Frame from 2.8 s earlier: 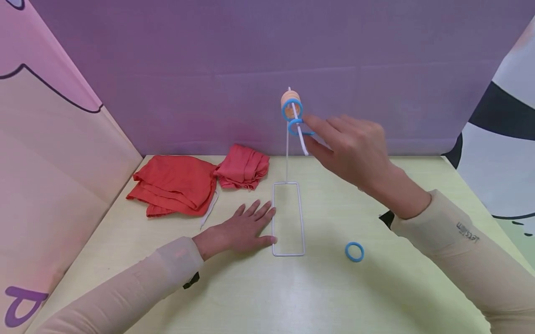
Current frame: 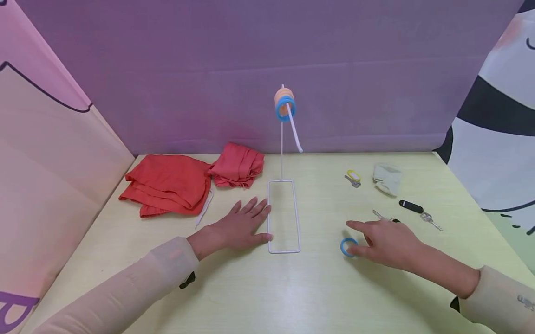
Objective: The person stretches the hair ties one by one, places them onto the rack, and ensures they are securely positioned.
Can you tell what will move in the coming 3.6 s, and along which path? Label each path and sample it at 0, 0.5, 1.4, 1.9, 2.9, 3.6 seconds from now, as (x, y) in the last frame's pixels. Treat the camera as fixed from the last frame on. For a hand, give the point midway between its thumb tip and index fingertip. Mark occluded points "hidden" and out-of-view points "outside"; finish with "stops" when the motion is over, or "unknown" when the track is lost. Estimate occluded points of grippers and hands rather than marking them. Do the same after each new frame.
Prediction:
blue hair tie: (349, 248) (349, 248) (348, 246) (344, 218) (302, 151) (297, 122)
right hand: (337, 234) (339, 246) (336, 246) (331, 219) (292, 151) (291, 120)

